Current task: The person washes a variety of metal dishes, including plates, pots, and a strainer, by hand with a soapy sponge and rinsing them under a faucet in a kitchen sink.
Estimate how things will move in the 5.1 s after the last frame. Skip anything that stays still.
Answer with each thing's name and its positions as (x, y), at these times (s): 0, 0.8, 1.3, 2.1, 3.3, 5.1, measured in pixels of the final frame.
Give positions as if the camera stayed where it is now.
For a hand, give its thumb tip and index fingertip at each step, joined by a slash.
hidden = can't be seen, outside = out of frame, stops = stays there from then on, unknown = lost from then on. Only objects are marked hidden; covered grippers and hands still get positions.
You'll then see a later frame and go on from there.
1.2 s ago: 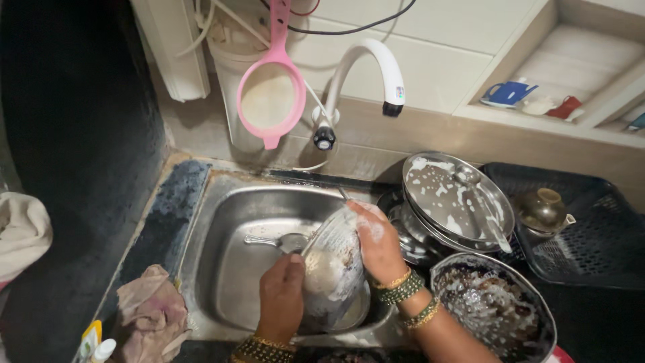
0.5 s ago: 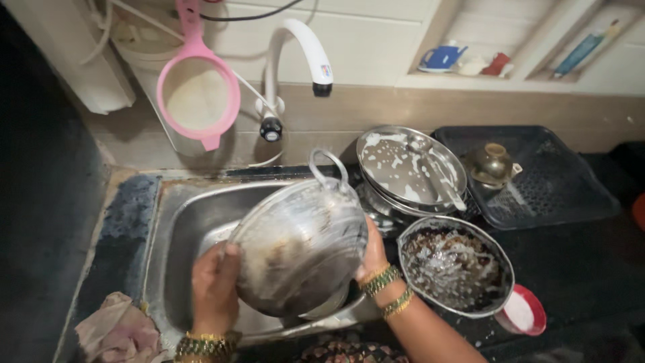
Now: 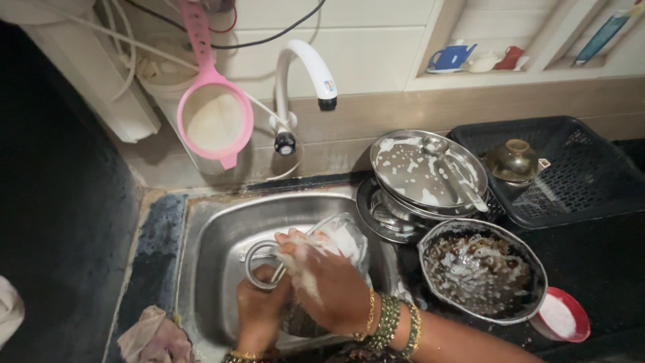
two-handled metal wok: (321, 267) (295, 253) (285, 253) (307, 262) (333, 256) hidden
soapy scrubbing sponge: (295, 257) (356, 232) (332, 237) (299, 281) (330, 220) (521, 305)
small red detergent bowl: (559, 316) (559, 316) (559, 316) (559, 316) (559, 316) (507, 320)
left hand: (290, 270)/(288, 283) (228, 261)/(259, 252) (229, 260)/(259, 246) (271, 252)/(248, 253) (289, 259)/(278, 234) unknown
right hand: (311, 265)/(300, 242) (362, 237)/(351, 218) (321, 251)/(325, 213) (315, 293)/(305, 278) (319, 264)/(324, 230) (520, 294)/(509, 302)

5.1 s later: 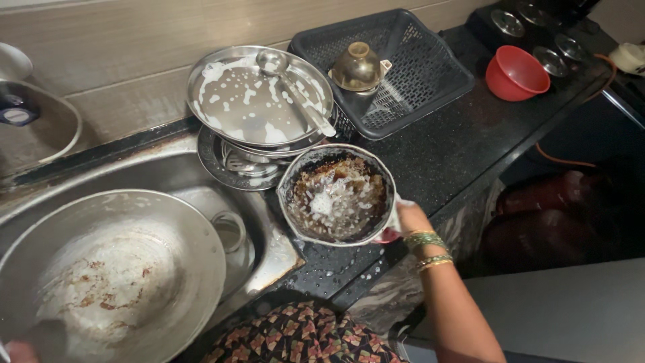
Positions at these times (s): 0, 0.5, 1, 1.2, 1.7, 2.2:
two-handled metal wok: hidden (164, 269) (147, 294) (164, 282) (186, 264) (130, 273)
soapy scrubbing sponge: (397, 210) (286, 199) (158, 229) (130, 304) (145, 183) (149, 306)
small red detergent bowl: (387, 232) (390, 247) (397, 278) stops
right hand: (394, 200)/(387, 210) (298, 203)/(283, 189) (158, 262)/(147, 247) (134, 289)/(123, 269) (151, 216)/(138, 190) (172, 305)/(169, 287)

